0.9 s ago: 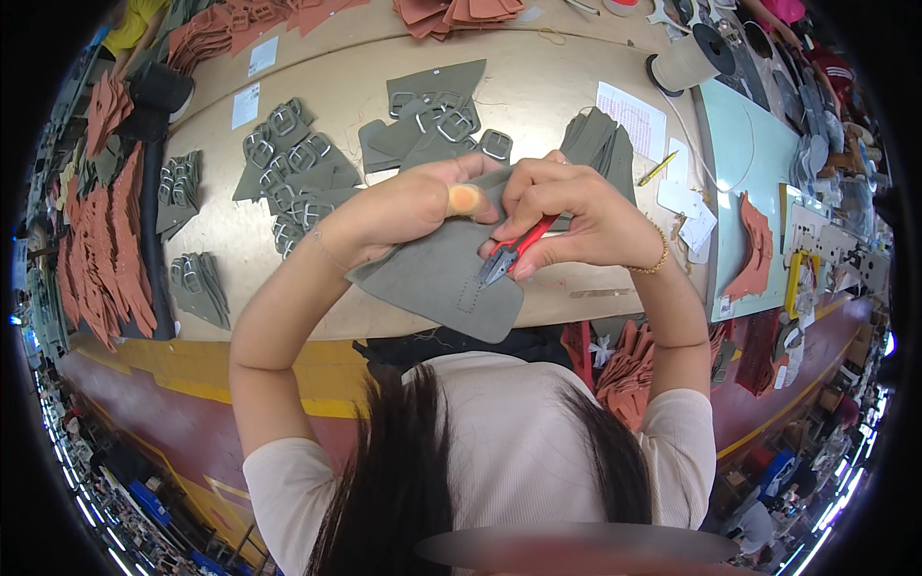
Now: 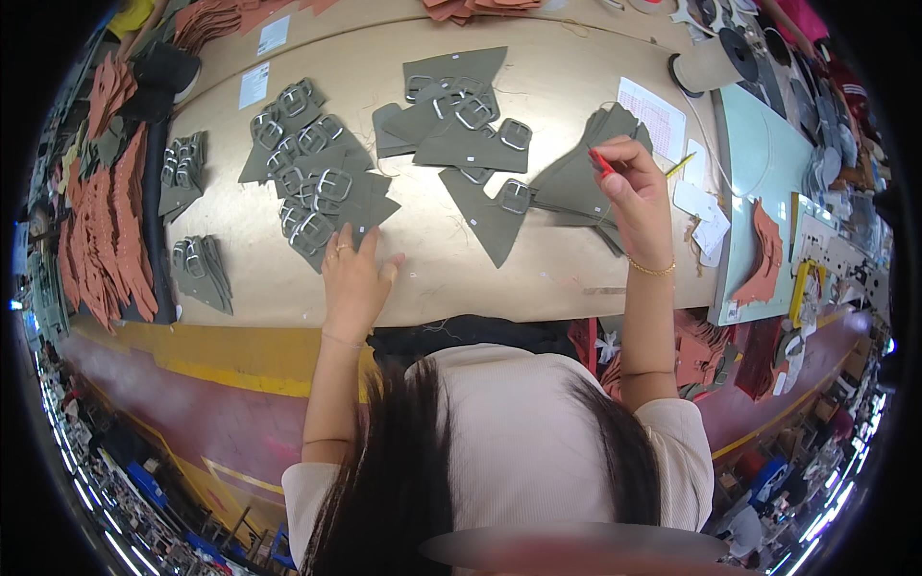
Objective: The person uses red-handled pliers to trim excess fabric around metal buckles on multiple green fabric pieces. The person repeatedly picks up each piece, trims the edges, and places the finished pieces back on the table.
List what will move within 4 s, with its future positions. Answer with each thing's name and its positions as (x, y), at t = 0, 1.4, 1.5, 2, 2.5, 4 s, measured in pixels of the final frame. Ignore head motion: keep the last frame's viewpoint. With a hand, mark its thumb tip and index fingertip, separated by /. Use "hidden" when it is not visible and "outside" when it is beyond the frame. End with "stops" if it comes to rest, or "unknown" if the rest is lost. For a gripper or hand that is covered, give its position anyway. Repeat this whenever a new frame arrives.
red-handled snips: (601, 163) (505, 218) (504, 217) (510, 214) (562, 190) (538, 217)
green fabric piece with metal buckles: (491, 212) (478, 230) (475, 227) (479, 209) (479, 234) (462, 212)
left hand: (395, 256)/(374, 224) (442, 197)/(433, 190) (444, 197)/(435, 192) (460, 206)/(448, 200) (450, 183)/(447, 150) (491, 221)/(496, 193)
right hand: (600, 178)/(596, 155) (493, 227)/(511, 206) (492, 227)/(510, 205) (494, 219)/(514, 202) (535, 198)/(538, 177) (520, 218)/(546, 209)

